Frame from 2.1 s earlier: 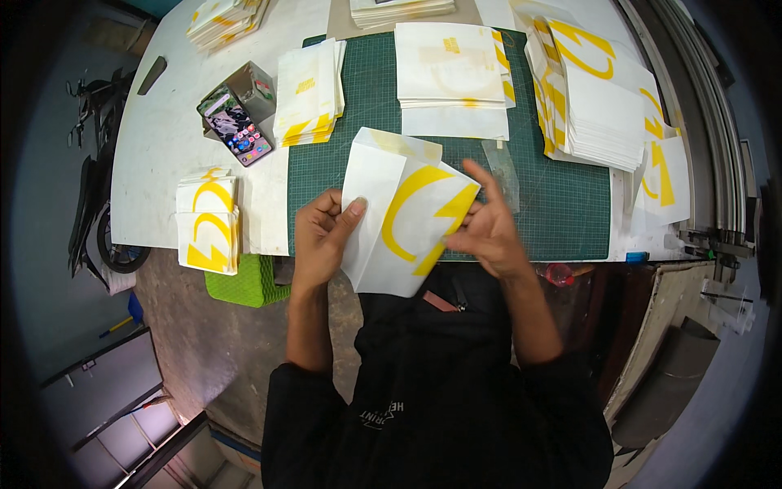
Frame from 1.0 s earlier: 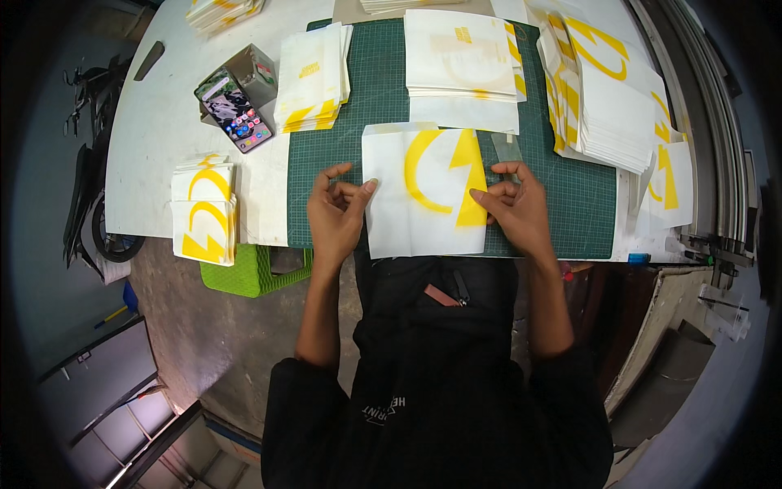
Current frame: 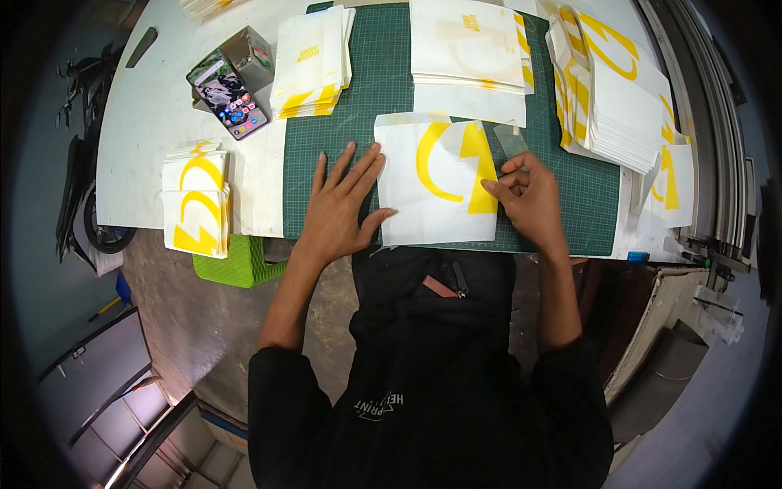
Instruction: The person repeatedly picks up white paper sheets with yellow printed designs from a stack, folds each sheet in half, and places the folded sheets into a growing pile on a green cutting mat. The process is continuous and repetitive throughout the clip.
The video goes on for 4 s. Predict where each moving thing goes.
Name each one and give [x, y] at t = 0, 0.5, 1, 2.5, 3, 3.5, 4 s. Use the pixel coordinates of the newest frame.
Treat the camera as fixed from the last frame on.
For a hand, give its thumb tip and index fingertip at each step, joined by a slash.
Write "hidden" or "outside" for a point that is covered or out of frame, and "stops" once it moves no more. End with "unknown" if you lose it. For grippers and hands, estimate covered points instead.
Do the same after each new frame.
white paper sheet with yellow print: [436, 180] [436, 181] [435, 180] [429, 170] [421, 181] stops
left hand: [385, 210]/[381, 158] [387, 211]/[380, 157] [386, 223]/[381, 157] [398, 207]/[401, 162] [378, 211]/[390, 197] [386, 239]/[388, 210] [383, 240]/[387, 208]
right hand: [486, 183]/[502, 171] [490, 191]/[494, 181] [492, 217]/[491, 177] [451, 217]/[460, 166] [457, 225]/[448, 212] [444, 245]/[446, 228] unknown

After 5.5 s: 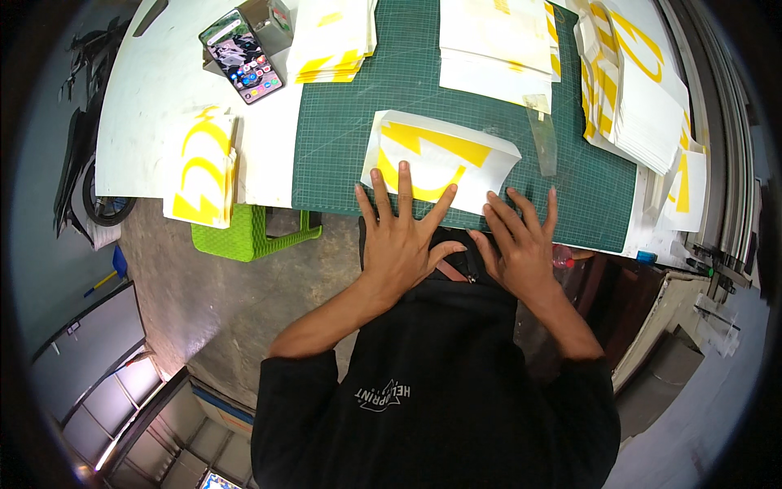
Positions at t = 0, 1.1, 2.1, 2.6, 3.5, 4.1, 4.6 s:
clear plastic creasing strip: [542, 139] [542, 139] [542, 139] [542, 139] [545, 128] [537, 123] [581, 204]
left hand: [461, 248]/[453, 188] [459, 248]/[452, 191] [430, 199]/[450, 153] [440, 199]/[441, 123] [420, 192]/[405, 138] [412, 193]/[393, 130] [421, 173]/[405, 121]
right hand: [478, 235]/[489, 207] [450, 178]/[454, 150] [458, 169]/[460, 137] unknown

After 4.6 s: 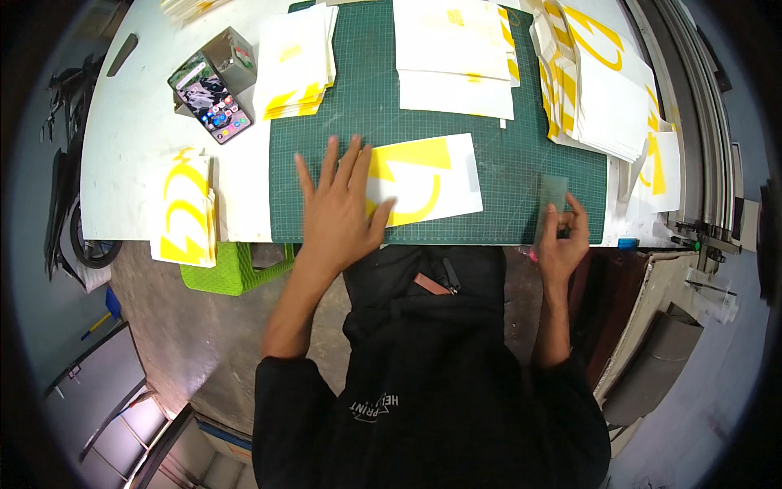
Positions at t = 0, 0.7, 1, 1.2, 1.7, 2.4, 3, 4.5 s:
white paper sheet with yellow print: [413, 181] [428, 206] [427, 204] [425, 206] [418, 214] [297, 63] stops
white paper sheet with yellow print: [452, 34] [452, 34] [452, 34] [452, 34] [452, 34] [452, 34] [456, 28] [437, 158]
clear plastic creasing strip: [552, 203] [448, 145] [389, 215] [415, 115] [519, 138] [528, 146] hidden [541, 155]
left hand: [390, 196]/[369, 147] [458, 272]/[445, 261] [460, 271]/[447, 258] [456, 281]/[453, 259] [386, 241]/[394, 222] [359, 97]/[318, 74] [377, 178]/[360, 144] [367, 178]/[377, 174]
right hand: [546, 208]/[560, 194] [461, 154]/[448, 141] [411, 191]/[393, 186] [426, 129]/[418, 114] [518, 144]/[525, 128] [527, 152]/[538, 136] [470, 78]/[460, 61] [451, 225]/[459, 206]

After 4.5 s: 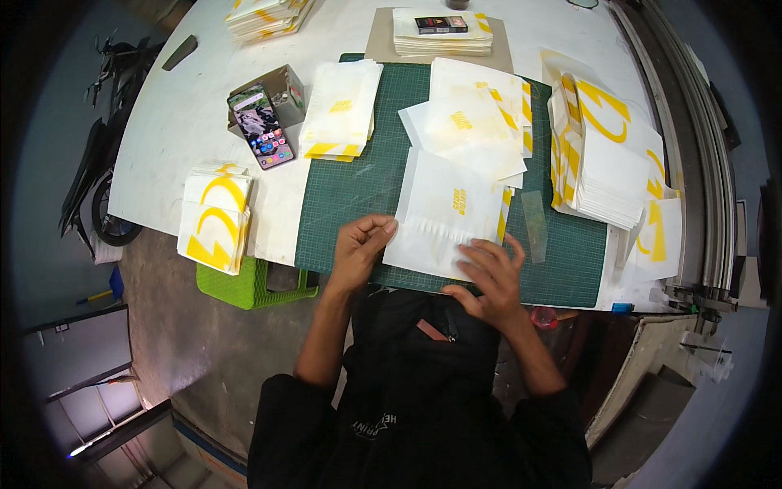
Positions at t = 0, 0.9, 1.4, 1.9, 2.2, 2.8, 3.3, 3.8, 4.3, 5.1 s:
white paper sheet with yellow print: [448, 216] [446, 239] [453, 237] [453, 254] [451, 230] [459, 194] [459, 207] [436, 235] [443, 268] [455, 227]
left hand: [389, 225]/[398, 223] [386, 243]/[395, 236] [396, 243]/[396, 225] [389, 231]/[387, 211] [396, 239]/[389, 212] [404, 226]/[402, 199] [401, 233]/[399, 219] [392, 249]/[393, 245] [398, 249]/[388, 220] [424, 238]/[423, 239]
right hand: [455, 277]/[465, 260] [506, 239]/[514, 239] [506, 261]/[506, 247] [499, 259]/[489, 230] [491, 233]/[483, 211] [495, 228]/[501, 209] [504, 235]/[510, 223] [491, 246]/[488, 238] [491, 248]/[495, 244] [459, 282]/[479, 194]

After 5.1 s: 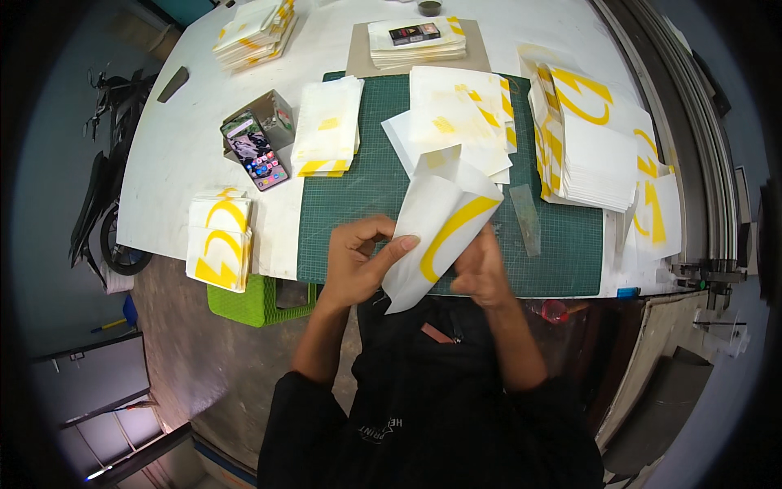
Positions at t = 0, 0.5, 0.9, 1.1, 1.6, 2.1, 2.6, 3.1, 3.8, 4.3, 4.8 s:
white paper sheet with yellow print: [437, 227] [412, 279] [404, 291] [395, 262] [420, 225] [421, 232] [426, 238] [429, 242] [432, 243] stops
left hand: [411, 241]/[410, 242] [401, 276]/[396, 267] [393, 263]/[378, 256] [382, 242]/[366, 244] [391, 227]/[390, 230] [373, 229]/[371, 232] [364, 236]/[351, 236] [378, 251]/[381, 240] [386, 272]/[382, 224] [390, 253]/[393, 208] [417, 302]/[415, 269]
right hand: [449, 280]/[465, 194] [482, 334]/[447, 265] [487, 359]/[454, 336] [463, 295]/[454, 246] [434, 261]/[436, 203] [481, 240]/[496, 213] [475, 235]/[476, 232] [481, 243]/[480, 237] [484, 274]/[481, 234] [481, 239]/[489, 180] [467, 282]/[479, 259]

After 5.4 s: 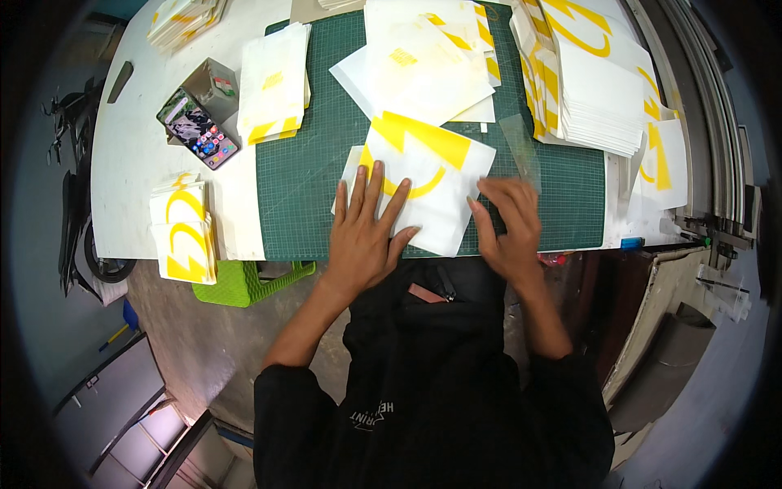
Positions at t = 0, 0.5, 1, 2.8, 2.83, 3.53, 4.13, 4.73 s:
white paper sheet with yellow print: [415, 183] [398, 171] [395, 172] [413, 279] [412, 280] [396, 211] [402, 190] [405, 196]
left hand: [412, 227]/[404, 180] [412, 219]/[387, 176] [403, 220]/[370, 180] [385, 268]/[370, 263] [385, 269]/[370, 263] [325, 187]/[323, 200] [369, 199]/[368, 169] [369, 194]/[372, 137]
right hand: [477, 206]/[481, 188] [425, 271]/[431, 246] [454, 258]/[467, 237] [466, 241]/[465, 242] [467, 240]/[465, 242] [447, 210]/[437, 146] [401, 197]/[396, 175] [460, 235]/[462, 217]

